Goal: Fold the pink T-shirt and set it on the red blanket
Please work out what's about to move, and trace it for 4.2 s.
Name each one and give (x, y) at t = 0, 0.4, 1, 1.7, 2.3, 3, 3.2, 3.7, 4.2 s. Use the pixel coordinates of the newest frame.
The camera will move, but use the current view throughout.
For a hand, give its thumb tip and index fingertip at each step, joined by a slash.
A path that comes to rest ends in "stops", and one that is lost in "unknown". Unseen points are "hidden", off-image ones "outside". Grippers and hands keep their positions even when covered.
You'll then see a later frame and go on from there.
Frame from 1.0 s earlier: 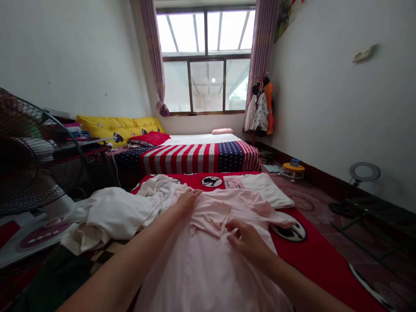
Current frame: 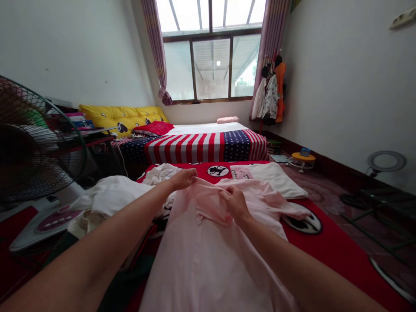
pink T-shirt: (218, 234) (219, 233) (217, 236) (218, 238) (218, 245) (218, 277) (218, 277) (217, 279) (196, 306)
left hand: (194, 179)/(197, 178) (193, 179)/(194, 179) (189, 171)/(192, 170) (193, 189)/(188, 191) (179, 182)/(177, 179) outside outside outside outside
right hand: (220, 192)/(222, 194) (217, 199)/(219, 190) (219, 199)/(219, 187) (221, 211)/(220, 197) (208, 210)/(210, 194) (208, 212)/(211, 199) stops

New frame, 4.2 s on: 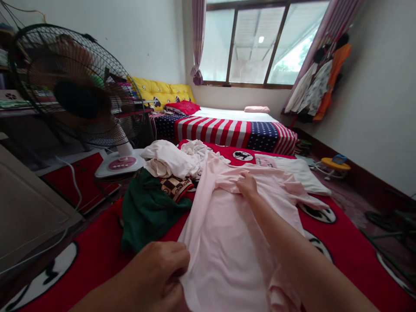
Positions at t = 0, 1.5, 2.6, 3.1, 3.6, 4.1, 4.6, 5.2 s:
pink T-shirt: (237, 221) (239, 218) (249, 218) (250, 216) (246, 216) (237, 223) (240, 227) (236, 230)
left hand: (174, 281)/(178, 287) (195, 222)/(206, 220) (223, 212)/(224, 193) (227, 187)/(224, 182) (233, 185)/(233, 184) (240, 194)/(241, 197) (242, 199)/(244, 186) (235, 188)/(235, 192)

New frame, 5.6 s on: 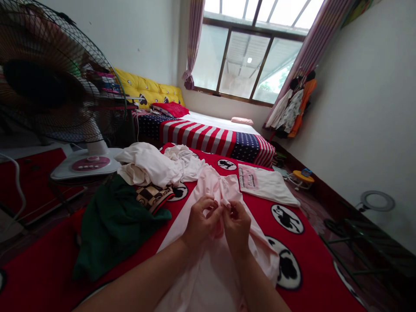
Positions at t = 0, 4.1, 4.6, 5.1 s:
pink T-shirt: (216, 247) outside (227, 305) (240, 297)
left hand: (221, 206)/(219, 211) (187, 286)/(205, 289) (204, 267)/(209, 273) (201, 238)/(207, 237)

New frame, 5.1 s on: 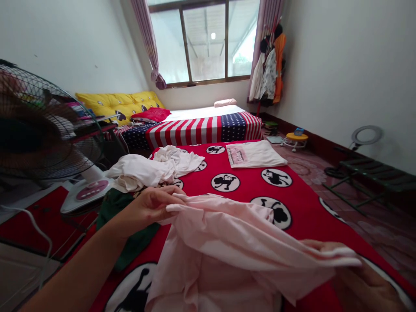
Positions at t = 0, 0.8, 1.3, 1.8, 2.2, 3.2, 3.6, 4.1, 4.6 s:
pink T-shirt: (228, 243) (225, 261) (231, 40) (224, 206) (227, 225) (226, 201) (228, 202) (225, 197) (224, 197)
left hand: (181, 209)/(190, 209) (164, 292)/(183, 251) outside (183, 238)/(195, 237) (168, 298)/(196, 295) (214, 228)/(218, 201) (213, 231)/(213, 202) (216, 232)/(218, 205) (219, 231)/(220, 205)
right hand: (331, 265)/(319, 252) outside/(269, 276) outside (275, 218)/(276, 222) (302, 287)/(292, 292) (237, 165)/(239, 167) (247, 165)/(250, 165) (220, 158)/(221, 152) (215, 155)/(216, 150)

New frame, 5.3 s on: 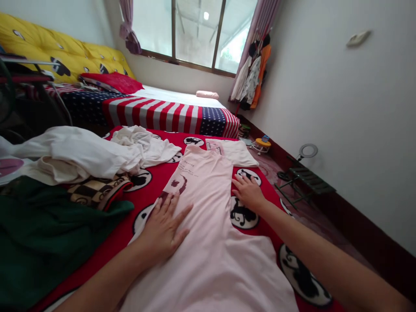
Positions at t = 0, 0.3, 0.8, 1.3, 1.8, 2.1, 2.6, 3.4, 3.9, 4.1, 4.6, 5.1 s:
pink T-shirt: (200, 221) (203, 229) (201, 217) (200, 227) (188, 235) (187, 231) (193, 216) (185, 233) (196, 241) (200, 230) (205, 213) (203, 210)
left hand: (187, 227)/(193, 206) (186, 227)/(191, 207) (225, 266)/(232, 232) (235, 303)/(237, 269) outside outside (197, 247)/(211, 230) (98, 264)/(145, 250) outside unknown
right hand: (231, 191)/(229, 183) (249, 229)/(248, 224) (266, 254)/(264, 249) (274, 256)/(263, 231) (245, 218)/(237, 205) (199, 230)/(198, 217) (202, 295)/(190, 278) (219, 310)/(195, 295) (246, 311)/(220, 278) unknown

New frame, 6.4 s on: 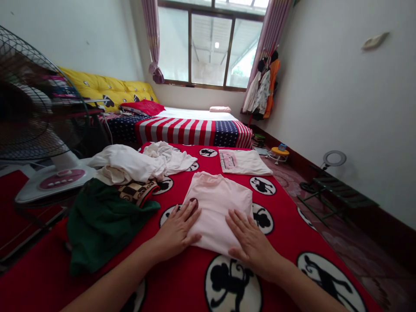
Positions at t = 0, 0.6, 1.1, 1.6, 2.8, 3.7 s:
pink T-shirt: (216, 212) (214, 202) (199, 224) (199, 224) (243, 159) (247, 158)
left hand: (200, 235)/(203, 211) (191, 221)/(188, 201) (172, 200)/(160, 186) (172, 227)/(168, 213) (233, 163)/(228, 153) (227, 219)/(230, 203)
right hand: (227, 248)/(225, 216) (230, 224)/(221, 221) (222, 210)/(223, 202) (229, 208)/(228, 205) (259, 165)/(261, 161) (213, 190)/(209, 183)

